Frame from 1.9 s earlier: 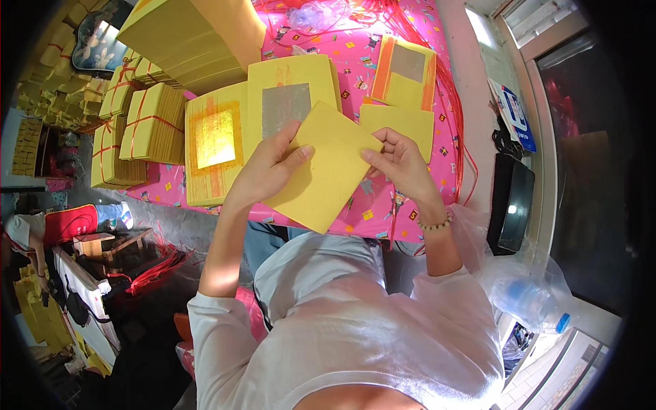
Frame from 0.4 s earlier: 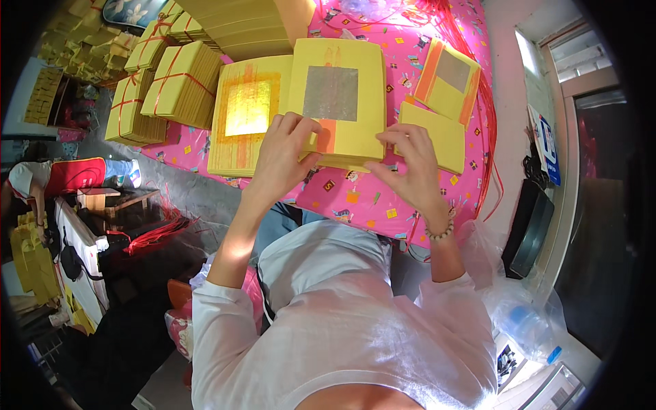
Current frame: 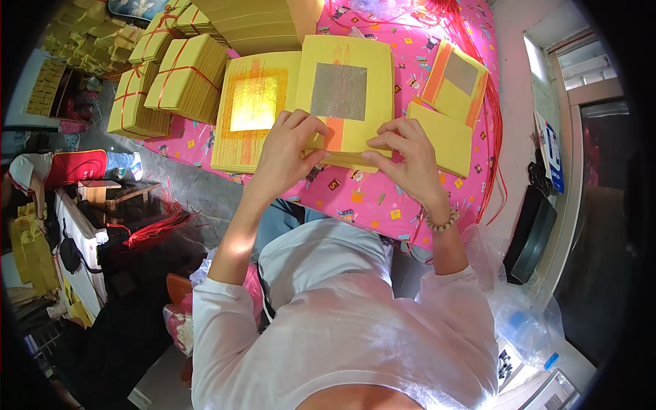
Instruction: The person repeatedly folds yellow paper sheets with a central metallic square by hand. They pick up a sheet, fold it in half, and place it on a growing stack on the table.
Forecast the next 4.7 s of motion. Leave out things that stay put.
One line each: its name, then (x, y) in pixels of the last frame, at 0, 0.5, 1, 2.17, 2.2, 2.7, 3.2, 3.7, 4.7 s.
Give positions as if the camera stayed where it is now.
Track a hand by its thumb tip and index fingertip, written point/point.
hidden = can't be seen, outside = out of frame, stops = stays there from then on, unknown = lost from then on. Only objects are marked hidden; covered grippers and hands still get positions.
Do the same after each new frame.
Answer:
yellow paper sheet with silver square: (341, 93) (343, 93) (345, 91) (344, 89) (344, 89) (344, 89) (341, 94) (341, 93) (381, 91)
left hand: (322, 155)/(323, 134) (329, 153)/(324, 132) (324, 152)/(324, 133) (379, 163)/(386, 142) (376, 159)/(383, 138) (319, 160)/(324, 128) (319, 153)/(323, 135) (320, 152)/(319, 133) (330, 138)/(336, 127)
right hand: (371, 154)/(378, 146) (368, 148)/(376, 144) (452, 188)/(453, 194) (458, 244)/(452, 224) (427, 221)/(427, 204) (374, 161)/(381, 143) (365, 150)/(371, 145) (365, 146)/(371, 141) (362, 137)/(389, 74)

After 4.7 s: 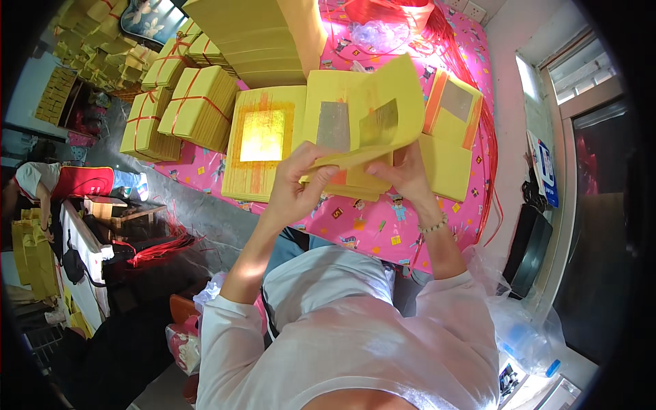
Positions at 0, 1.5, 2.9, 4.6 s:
yellow paper sheet with silver square: (379, 125) (383, 127) (380, 145) (382, 142)
left hand: (334, 171)/(339, 160) (360, 141)/(357, 110) (357, 150)/(358, 127) (367, 131)/(369, 110)
right hand: (363, 169)/(386, 108) (380, 143)/(387, 121) (392, 153)/(392, 131) (399, 130)/(396, 119)

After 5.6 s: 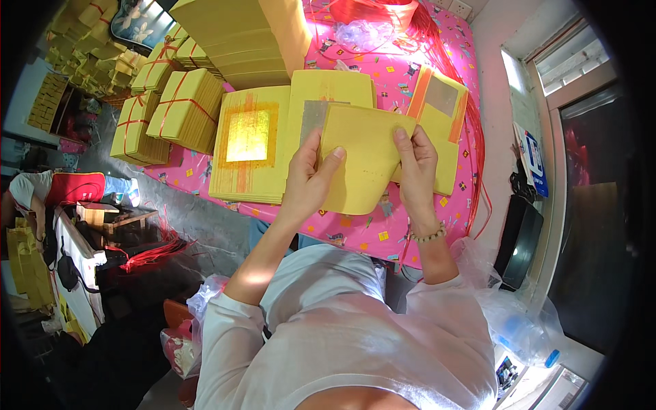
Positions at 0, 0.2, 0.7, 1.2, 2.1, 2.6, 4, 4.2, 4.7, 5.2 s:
yellow paper sheet with silver square: (363, 156) (357, 161) (352, 161) (355, 160) (375, 192) (433, 160) stops
yellow paper sheet with silver square: (314, 115) (314, 115) (314, 115) (314, 115) (314, 115) (314, 115) (318, 128) (318, 127) (322, 109) (342, 123)
left hand: (342, 148)/(343, 130) (337, 151)/(337, 132) (331, 150)/(332, 131) (332, 147)/(332, 129) (356, 181)/(356, 163) (315, 164)/(313, 145) (316, 182)/(316, 164) (317, 181)/(316, 163) (315, 152)/(327, 134) (317, 155)/(320, 138)
right hand: (397, 130)/(388, 122) (387, 139)/(381, 133) (374, 162)/(369, 161) (372, 176)/(365, 169) (394, 184)/(393, 172) (461, 176)/(465, 170) (356, 178)/(361, 165) (357, 173)/(362, 164) (363, 154)/(385, 119) (367, 163)/(394, 88)

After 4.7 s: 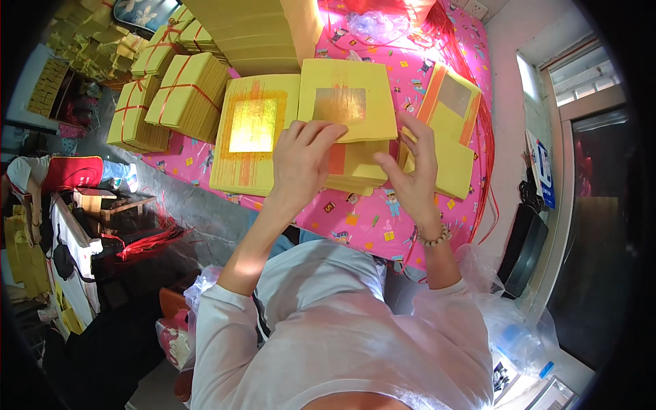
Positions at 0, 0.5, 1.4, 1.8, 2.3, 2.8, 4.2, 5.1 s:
yellow paper sheet with silver square: (343, 104) (367, 123) (371, 131) (376, 127) (385, 129) (389, 132) (387, 144) (387, 140)
left hand: (325, 147)/(340, 128) (329, 151)/(333, 133) (336, 152)/(341, 142) (348, 138)/(334, 107) (362, 135)/(357, 110) (361, 140)/(356, 121) stops
right hand: (377, 152)/(403, 117) (383, 163)/(413, 85) (356, 170)/(369, 123) (366, 157)/(376, 124) (385, 138)/(386, 122) (384, 145)/(393, 125) (380, 158)/(388, 130) (385, 157)/(389, 132)

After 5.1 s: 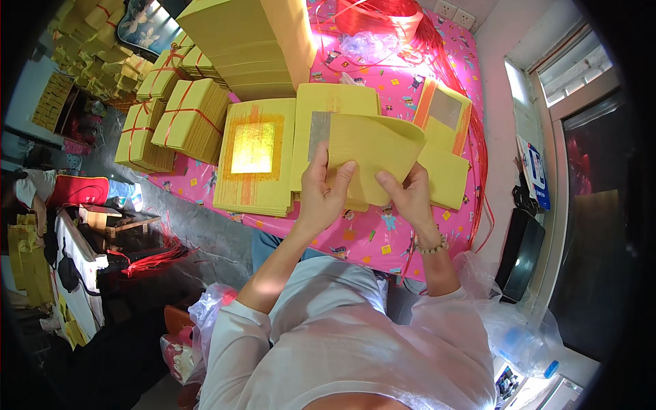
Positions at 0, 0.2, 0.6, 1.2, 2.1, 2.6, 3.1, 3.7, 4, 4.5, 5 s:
yellow paper sheet with silver square: (372, 157) (373, 162) (369, 180) (365, 191) (361, 174) (359, 163) (387, 198) (432, 176) stops
yellow paper sheet with silver square: (320, 130) (320, 130) (320, 130) (320, 130) (320, 130) (320, 130) (320, 130) (320, 130) (320, 130) (320, 130) (334, 141)
left hand: (354, 161)/(348, 142) (355, 169)/(349, 147) (351, 177)/(349, 154) (348, 186)/(348, 158) (343, 168)/(339, 141) (339, 159)/(335, 141) (370, 193)/(375, 177) (332, 182)/(333, 165) (324, 196)/(329, 179) (322, 194)/(325, 181) (325, 192)/(319, 180)
right hand: (376, 173)/(379, 149) (379, 174)/(376, 160) (386, 172)/(379, 164) (405, 159)/(398, 159) (381, 192)/(374, 191) (376, 204)/(372, 202) (415, 187)/(420, 166) (456, 184)/(470, 178) (452, 182)/(463, 173) (359, 197)/(364, 182) (359, 192)/(365, 184)

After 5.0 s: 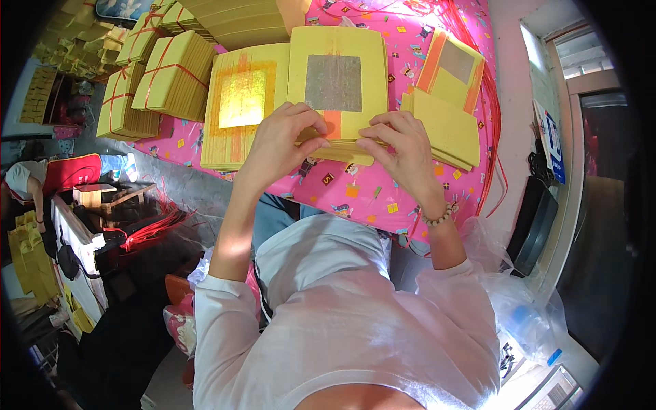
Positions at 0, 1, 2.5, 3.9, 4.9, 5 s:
yellow paper sheet with silver square: (335, 84) (336, 84) (368, 95) (376, 104) (384, 108) (384, 108)
left hand: (325, 144)/(318, 130) (324, 138)/(317, 131) (340, 108)/(330, 79) (349, 101)/(353, 78) (352, 113)/(351, 99) (352, 113)/(350, 98)
right hand: (364, 144)/(371, 135) (366, 137)/(370, 135) (358, 127)/(365, 86) (375, 118)/(382, 91) (382, 133)/(392, 100) (383, 133)/(393, 99)

